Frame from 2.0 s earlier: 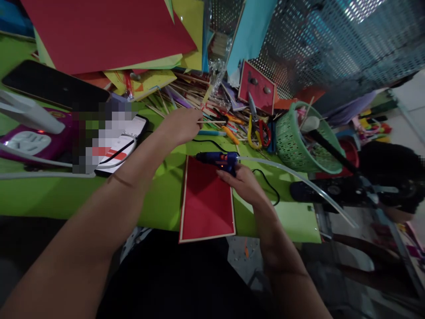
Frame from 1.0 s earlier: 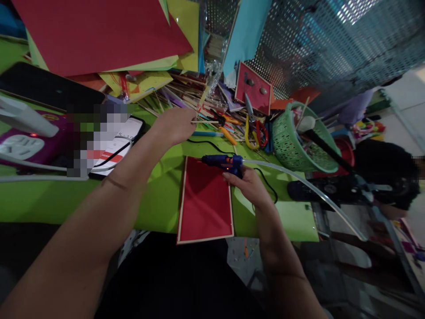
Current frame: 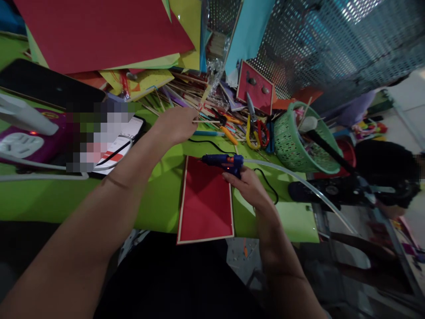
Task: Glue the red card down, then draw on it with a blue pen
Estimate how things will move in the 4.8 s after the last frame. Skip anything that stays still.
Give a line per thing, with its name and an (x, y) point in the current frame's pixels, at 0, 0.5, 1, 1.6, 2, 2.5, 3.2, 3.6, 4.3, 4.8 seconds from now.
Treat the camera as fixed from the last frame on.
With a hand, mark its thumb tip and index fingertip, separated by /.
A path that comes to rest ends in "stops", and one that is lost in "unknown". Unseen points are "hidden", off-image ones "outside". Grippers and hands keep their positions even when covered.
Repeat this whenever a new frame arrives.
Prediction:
blue hot glue gun: (227, 161) (232, 159) (278, 133) (268, 128) (273, 130) (269, 130) (271, 140) (284, 150) (238, 157) (236, 159)
long translucent glue stick: (305, 181) (310, 182) (312, 185) (309, 187) (333, 207) (336, 209) (307, 190) (345, 209) (323, 173) (325, 182)
red card with wooden border: (206, 201) (206, 201) (206, 201) (206, 201) (206, 201) (206, 201) (206, 201) (206, 201) (215, 196) (216, 196)
left hand: (192, 124)/(194, 127) (192, 125)/(193, 125) (231, 128)/(224, 130) (263, 160)/(252, 158) (268, 163)/(259, 161) (265, 163)/(260, 156) (265, 170)/(258, 164) (248, 201)/(241, 192) (233, 207)/(242, 194) (234, 207)/(243, 193)
right hand: (222, 174)/(219, 168) (226, 171)/(223, 170) (273, 144)/(255, 142) (285, 158)/(276, 148) (309, 163)/(304, 158) (308, 158)/(300, 155) (282, 159)/(278, 147) (269, 163)/(255, 161) (238, 163)/(237, 173) (232, 168)/(230, 171)

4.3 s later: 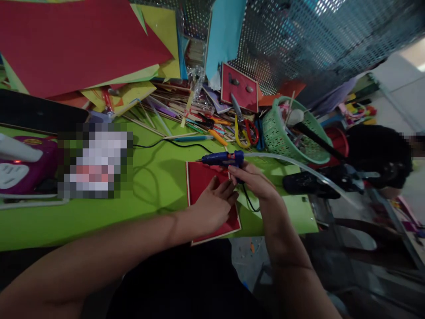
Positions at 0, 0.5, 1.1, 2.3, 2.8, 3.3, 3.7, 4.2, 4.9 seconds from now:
long translucent glue stick: (305, 168) (309, 176) (313, 177) (318, 184) (314, 179) (317, 183) (320, 186) (324, 186) (320, 188)
right hand: (226, 167)/(228, 175) (221, 171)/(221, 173) (221, 171)/(223, 176) (221, 173)/(217, 169) (222, 171)/(219, 169) stops

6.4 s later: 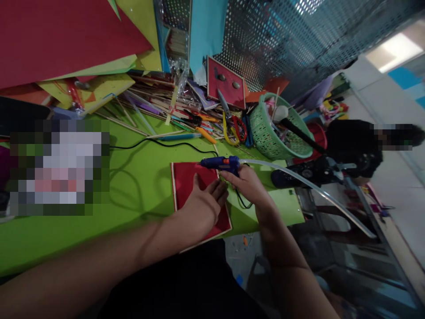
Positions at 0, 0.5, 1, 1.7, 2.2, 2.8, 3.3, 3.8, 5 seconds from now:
blue hot glue gun: (223, 164) (222, 164) (224, 164) (229, 164) (228, 163) (227, 163) (231, 160) (227, 156) (234, 152)
long translucent glue stick: (313, 185) (313, 185) (317, 190) (330, 197) (330, 191) (326, 186) (325, 188) (283, 185) (308, 211)
left hand: (219, 210)/(228, 194) (216, 209)/(228, 195) (213, 210)/(229, 199) (215, 211)/(230, 197) (216, 210)/(232, 196) (216, 207)/(231, 196) (223, 206)/(233, 191) (233, 183)/(232, 177) (236, 185)/(234, 178)
right hand: (220, 171)/(220, 174) (218, 171)/(219, 175) (220, 171)/(222, 176) (225, 171)/(225, 174) (226, 170)/(226, 176) (224, 169)/(222, 173) (227, 166)/(224, 173) (232, 165)/(217, 165) (267, 165)/(265, 166)

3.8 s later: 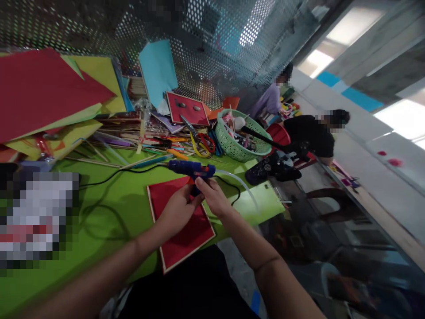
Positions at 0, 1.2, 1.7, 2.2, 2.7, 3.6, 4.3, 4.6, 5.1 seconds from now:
blue hot glue gun: (195, 170) (200, 166) (199, 166) (206, 170) (211, 174) (201, 176) stops
long translucent glue stick: (242, 183) (264, 200) (268, 199) (257, 204) (260, 183) (270, 188) (272, 186) (273, 186) (280, 191)
left hand: (204, 192)/(205, 187) (207, 193)/(207, 187) (207, 194)/(206, 190) (211, 198)/(212, 191) (204, 214)/(208, 200) (204, 218)/(208, 198) stops
right hand: (196, 177)/(188, 179) (225, 171)/(225, 171) (223, 170)/(224, 171) (204, 184)/(198, 178) (207, 182)/(206, 186) (198, 184)/(197, 185) (198, 184)/(199, 186) (198, 183)/(200, 188) (199, 183)/(198, 184)

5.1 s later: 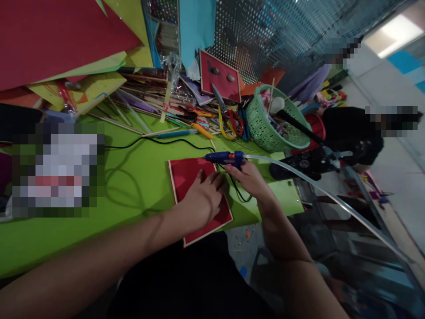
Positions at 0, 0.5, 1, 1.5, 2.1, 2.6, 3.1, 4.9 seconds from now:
blue hot glue gun: (228, 159) (230, 158) (233, 157) (234, 158) (233, 159) (225, 158) (232, 159) (241, 157)
long translucent glue stick: (329, 193) (335, 197) (336, 195) (341, 201) (348, 213) (332, 203) (346, 208) hidden
right hand: (223, 165)/(219, 166) (226, 165)/(224, 167) (229, 164)/(230, 170) (230, 164)/(228, 165) (228, 164)/(229, 167) (220, 165)/(219, 166) (228, 164)/(228, 166) (244, 158)/(246, 166)

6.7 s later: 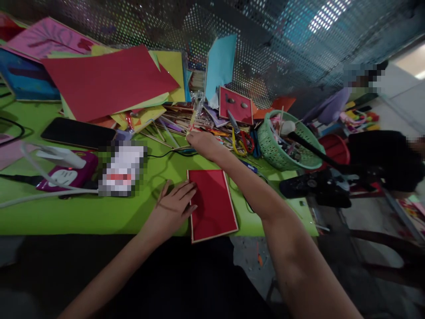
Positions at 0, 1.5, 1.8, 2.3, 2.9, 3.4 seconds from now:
thin wooden strip: (185, 148) (202, 172) (204, 172) (208, 170) stops
left hand: (194, 203)/(198, 190) (191, 197)/(195, 184) (191, 189)/(193, 178) stops
right hand: (194, 140)/(189, 142) (211, 171)/(206, 172) (211, 171)/(207, 172) (233, 163)/(227, 163) (227, 174)/(219, 171) (226, 175)/(219, 173)

